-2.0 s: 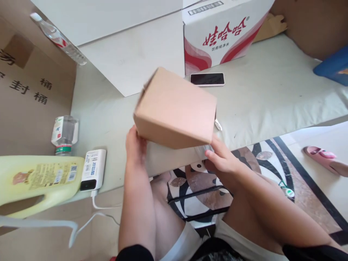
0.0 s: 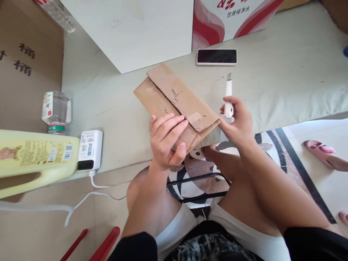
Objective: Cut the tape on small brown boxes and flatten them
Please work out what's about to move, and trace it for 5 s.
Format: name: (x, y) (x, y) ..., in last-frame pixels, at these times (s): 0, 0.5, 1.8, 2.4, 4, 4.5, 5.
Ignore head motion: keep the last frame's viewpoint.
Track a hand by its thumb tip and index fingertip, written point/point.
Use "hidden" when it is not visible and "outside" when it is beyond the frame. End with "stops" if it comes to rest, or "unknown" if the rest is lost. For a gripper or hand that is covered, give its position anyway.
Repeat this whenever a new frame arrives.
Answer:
small brown cardboard box: (175, 107) (178, 104) (179, 103) (168, 106) (152, 105) (166, 115) (149, 114)
white utility knife: (228, 98) (235, 158) hidden (219, 105) (214, 112) stops
left hand: (181, 143)/(191, 123) (184, 139)/(194, 124) (183, 140)/(189, 123) (169, 135)/(179, 122) (121, 120)/(127, 121) (124, 127)/(120, 120) (112, 114)/(121, 115)
right hand: (216, 114)/(220, 102) (228, 176)/(216, 157) unknown

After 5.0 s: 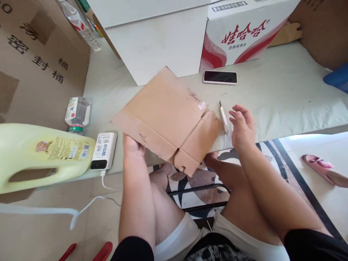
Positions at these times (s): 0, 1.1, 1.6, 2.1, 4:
small brown cardboard box: (166, 120) outside hidden hidden hidden
left hand: (137, 117)/(142, 119) (148, 113)/(151, 113) (134, 115)/(140, 114) (109, 124)/(115, 124) (117, 123)/(125, 127)
right hand: (235, 112)/(232, 109) outside unknown

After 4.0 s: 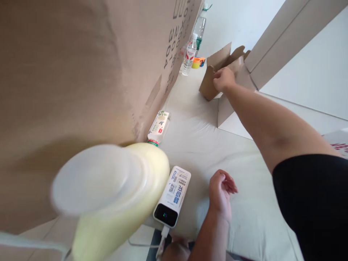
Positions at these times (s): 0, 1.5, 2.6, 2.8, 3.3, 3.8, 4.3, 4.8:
white utility knife: (314, 222) (314, 222) (314, 222) (314, 222) (314, 222) (313, 211) outside outside
left hand: (226, 174)/(228, 181) outside/(332, 205) (282, 190)/(266, 192) (298, 219)/(276, 227) (327, 227)/(307, 204) outside outside/(338, 245) outside/(347, 248)

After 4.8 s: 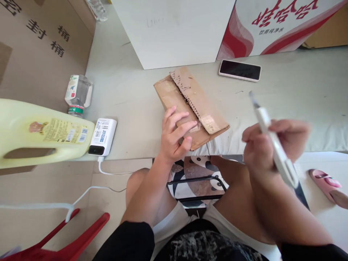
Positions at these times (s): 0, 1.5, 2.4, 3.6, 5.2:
small brown cardboard box: (190, 107) (194, 109) (188, 111) (202, 111) (193, 126)
white utility knife: (273, 141) (259, 144) (222, 118) hidden hidden
left hand: (190, 139)/(196, 125) (187, 139)/(194, 126) (181, 143)/(169, 119) (176, 129)/(175, 123) (139, 111)/(156, 109)
right hand: (251, 135)/(257, 130) (247, 138)/(238, 129) (217, 136)/(206, 128) (219, 137)/(221, 131) (239, 121)/(236, 110)

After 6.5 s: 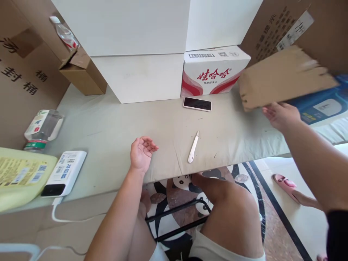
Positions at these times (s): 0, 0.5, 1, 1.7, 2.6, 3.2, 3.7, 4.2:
small brown cardboard box: (84, 73) (84, 73) (84, 73) (88, 93) (149, 144) (152, 150) (146, 139) (159, 129)
left hand: (138, 136)/(149, 141) (119, 138)/(134, 141) (69, 148)/(88, 149) (49, 159)/(62, 156) (89, 149)/(104, 156) (109, 149)/(111, 141) (99, 142)/(103, 136) (138, 144)/(149, 154)

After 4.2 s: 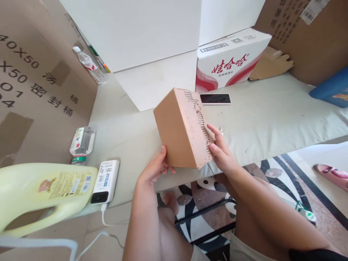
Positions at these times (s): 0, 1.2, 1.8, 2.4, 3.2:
small brown cardboard box: (182, 128) (173, 139) (171, 139) (170, 138) (171, 136)
white utility knife: (221, 131) (217, 143) (233, 162) (213, 182) (216, 175)
left hand: (167, 145)/(176, 154) (161, 145)/(163, 139) (184, 165)/(174, 150) (174, 166)/(161, 152) (175, 164)/(170, 154)
right hand: (209, 143)/(204, 127) (213, 148)/(211, 136) (217, 169)/(226, 162) (202, 175)/(193, 169) (197, 168)/(188, 165)

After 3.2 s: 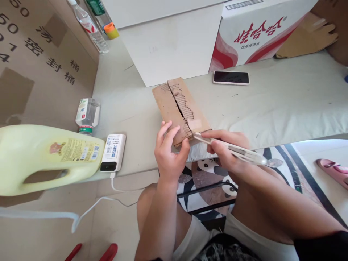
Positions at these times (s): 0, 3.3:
white utility knife: (231, 149) (221, 112)
right hand: (209, 141)/(200, 139) (226, 112)/(227, 103)

